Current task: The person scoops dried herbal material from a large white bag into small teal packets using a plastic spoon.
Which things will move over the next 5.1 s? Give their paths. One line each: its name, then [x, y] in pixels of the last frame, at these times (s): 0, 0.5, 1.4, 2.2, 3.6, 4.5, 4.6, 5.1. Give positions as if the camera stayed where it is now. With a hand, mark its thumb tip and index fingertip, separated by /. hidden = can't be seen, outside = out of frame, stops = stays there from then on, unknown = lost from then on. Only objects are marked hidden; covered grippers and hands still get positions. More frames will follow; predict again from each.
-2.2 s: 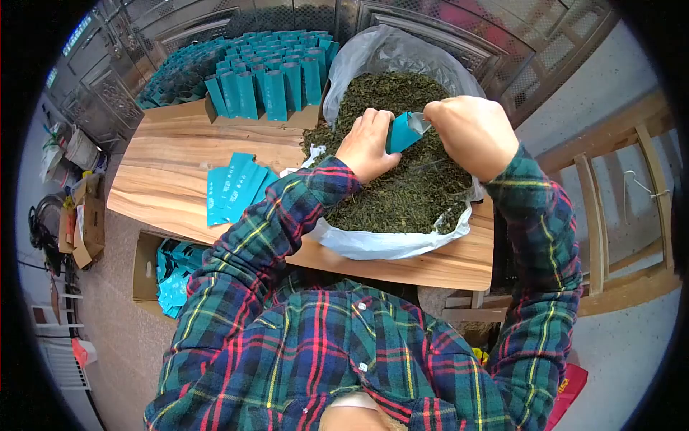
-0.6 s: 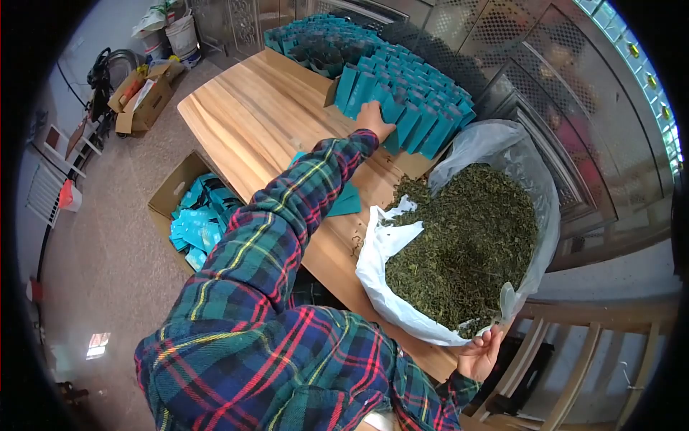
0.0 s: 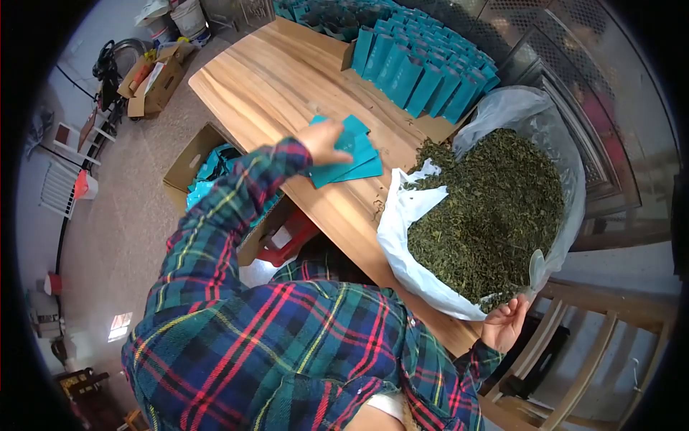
clear plastic spoon: [535, 273] [509, 265] [506, 283] [497, 205] [548, 216] [499, 185] [504, 186] [552, 211]
teal packet: [344, 145] [454, 194] [481, 263] [487, 222] [522, 206] [492, 175] [492, 174] [515, 181]
left hand: [348, 160]/[344, 134] [426, 211]/[448, 165] [461, 272]/[484, 242] [474, 242]/[485, 202] [505, 213]/[518, 182] [486, 187]/[488, 153] [485, 186]/[488, 152] [499, 192]/[511, 163]
right hand: [527, 307]/[523, 295] [518, 298]/[515, 289] [509, 313]/[512, 302] [510, 209]/[504, 205] [559, 242]/[556, 235] [509, 194]/[509, 189] [517, 198]/[515, 193] [572, 228]/[567, 221]

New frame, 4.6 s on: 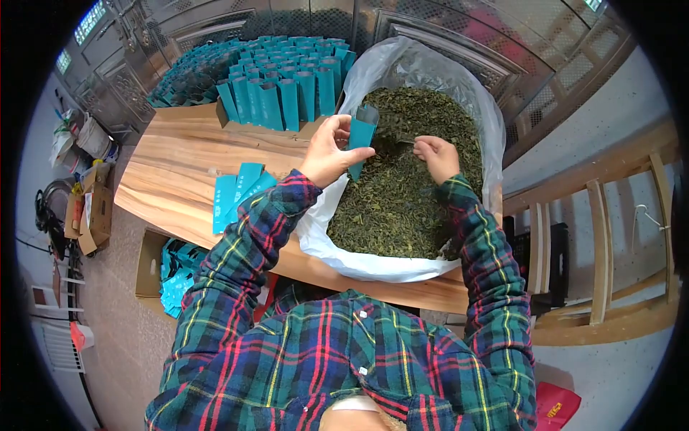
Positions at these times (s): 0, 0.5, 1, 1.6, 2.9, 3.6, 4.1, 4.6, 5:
clear plastic spoon: [399, 140] [446, 132] [436, 130] [444, 138] [442, 206] [437, 211] [440, 215] [443, 218] [447, 205]
teal packet: [362, 139] [392, 130] [399, 132] [416, 140] [226, 128] [225, 102] [225, 102] [225, 102] hidden
teal packet: [224, 203] [224, 203] [224, 203] [224, 203] [224, 203] [224, 203] [219, 193] [221, 170] [375, 203]
left hand: [367, 152]/[355, 123] [388, 149]/[384, 117] [396, 147]/[405, 119] [408, 156]/[410, 126] [237, 131]/[225, 121] [225, 147]/[218, 143] [221, 195]/[210, 188] [231, 181]/[213, 163] [373, 226]/[371, 186]
right hand: [418, 143]/[415, 139] [475, 134]/[467, 131] [448, 128]/[447, 125] [466, 140]/[461, 136] [466, 231]/[464, 222] [460, 234]/[458, 226] [463, 240]/[461, 232] [466, 242]/[465, 234] [474, 225]/[473, 218]

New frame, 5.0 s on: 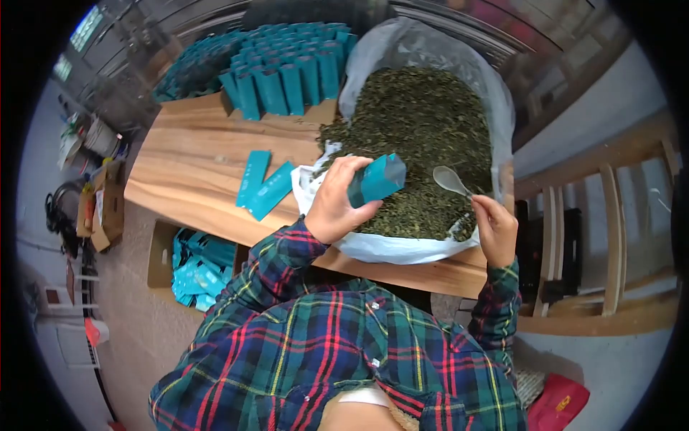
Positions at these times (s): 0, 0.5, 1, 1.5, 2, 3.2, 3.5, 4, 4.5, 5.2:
clear plastic spoon: [453, 183] [449, 122] [456, 123] [449, 120] [442, 117] [467, 112] [454, 112] [450, 111] [466, 113] [455, 174]
teal packet: [377, 180] [386, 173] [397, 122] [407, 123] [415, 126] [399, 107] [412, 111] [421, 118] [401, 121] [263, 206]
left hand: [376, 204]/[372, 163] [385, 198]/[381, 157] [392, 145]/[391, 110] [400, 142]/[401, 110] [409, 147]/[403, 111] [397, 126]/[389, 94] [403, 127]/[405, 94] [412, 133]/[416, 103] [408, 134]/[397, 106] [280, 218]/[260, 197]
right hand: [482, 204]/[481, 196] [457, 134]/[456, 130] [477, 131]/[474, 126] [475, 123]/[469, 116] [470, 120]/[464, 115] [494, 118]/[488, 112] [481, 108]/[475, 106] [462, 96]/[464, 94] [494, 116]/[494, 113] [481, 196]/[478, 188]

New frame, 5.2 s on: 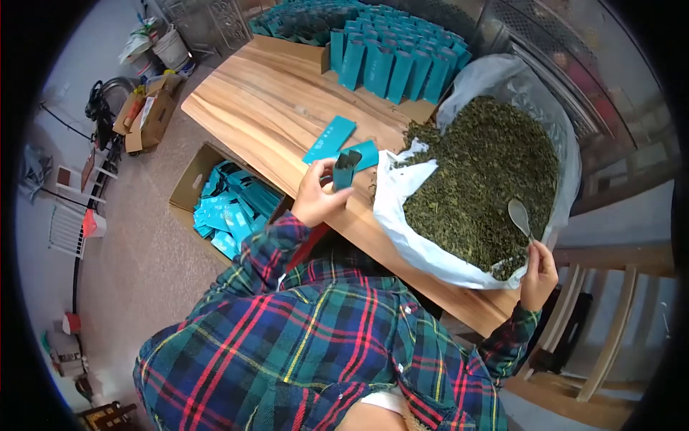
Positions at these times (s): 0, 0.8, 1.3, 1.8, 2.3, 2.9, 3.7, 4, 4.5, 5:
clear plastic spoon: [521, 219] [514, 232] [504, 218] [513, 217] [497, 165] [526, 156] [534, 174] [535, 168] [553, 139] [537, 125]
teal packet: [344, 172] [337, 59] [334, 60] hidden hidden hidden hidden hidden hidden hidden
teal packet: [329, 140] [329, 140] [338, 132] [460, 175] [465, 192] [464, 181] [493, 169] [499, 174] [468, 189] [456, 198]
left hand: [352, 191]/[338, 162] [343, 62]/[332, 50] [339, 146]/[328, 123] [443, 189]/[461, 153] [453, 208]/[467, 174] [453, 203]/[464, 166] [479, 183]/[491, 153] [485, 191]/[491, 161] [457, 216]/[468, 174] [447, 223]/[458, 180]
right hand: [535, 248]/[534, 240] [526, 261]/[526, 254] [518, 247]/[518, 240] [528, 245]/[530, 239] [516, 166]/[509, 169] [540, 162]/[536, 162] [555, 185]/[552, 175] [553, 188]/[551, 176] [565, 147]/[564, 141] [552, 145]/[550, 139]

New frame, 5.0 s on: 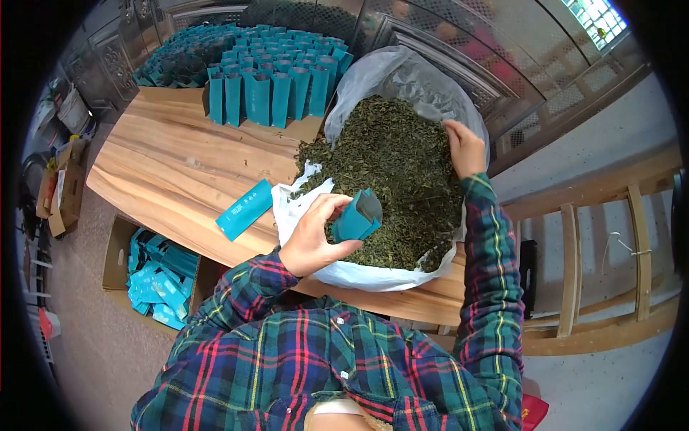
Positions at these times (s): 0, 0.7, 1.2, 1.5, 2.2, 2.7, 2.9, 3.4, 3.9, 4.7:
clear plastic spoon: [430, 113] [434, 138] [437, 157] [438, 168] [431, 165] [440, 158] [439, 152] [460, 139] [450, 194] [437, 210]
teal packet: [356, 218] [363, 233] [358, 233] [352, 224] [366, 151] [394, 148] [404, 149] [399, 158] [252, 153] [243, 104]
left hand: [355, 245]/[353, 200] [362, 258]/[361, 215] [358, 258]/[357, 215] [349, 249]/[350, 206] [357, 173]/[362, 139] [383, 163]/[389, 137] [391, 163]/[399, 132] [400, 166]/[396, 137] [266, 181]/[252, 133] [255, 110]/[234, 99]
right hand: [450, 128]/[446, 122] [465, 158]/[463, 152] [474, 185]/[469, 172] [450, 189]/[446, 180] [449, 173]/[446, 168] [472, 159]/[465, 155] [460, 155]/[456, 149] [484, 149]/[482, 143] [475, 212]/[473, 207] [458, 234]/[457, 227]

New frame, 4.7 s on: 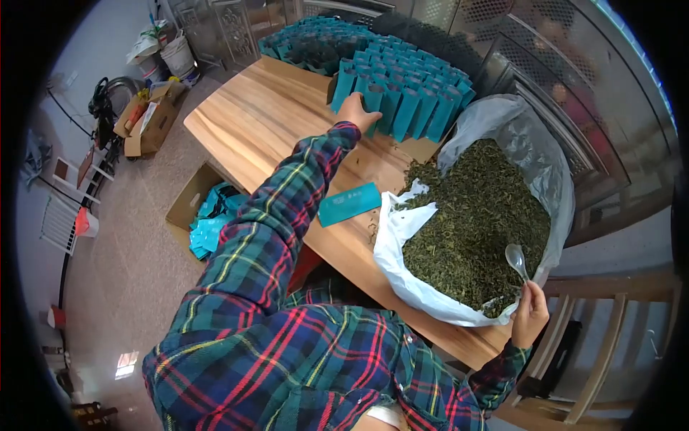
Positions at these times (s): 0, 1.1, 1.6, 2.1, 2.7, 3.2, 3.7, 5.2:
clear plastic spoon: [518, 262] [515, 252] [508, 266] [492, 274] [510, 243] [519, 233] [523, 235] [506, 226]
teal packet: [350, 204] [452, 224] [478, 259] [480, 263] [472, 246] [489, 224] [492, 221] [482, 222]
left hand: [380, 116]/[362, 99] [427, 237]/[447, 198] [450, 265]/[474, 234] [458, 269]/[476, 240] [452, 259]/[465, 228] [469, 235]/[483, 204] [470, 231]/[485, 201] [466, 236]/[476, 200]
right hand: [528, 289]/[529, 283] [530, 285]/[530, 277] [529, 286]/[527, 281] [498, 298]/[495, 287] [520, 250]/[521, 245] [537, 247]/[534, 241] [546, 253]/[540, 247] [516, 229]/[515, 224]

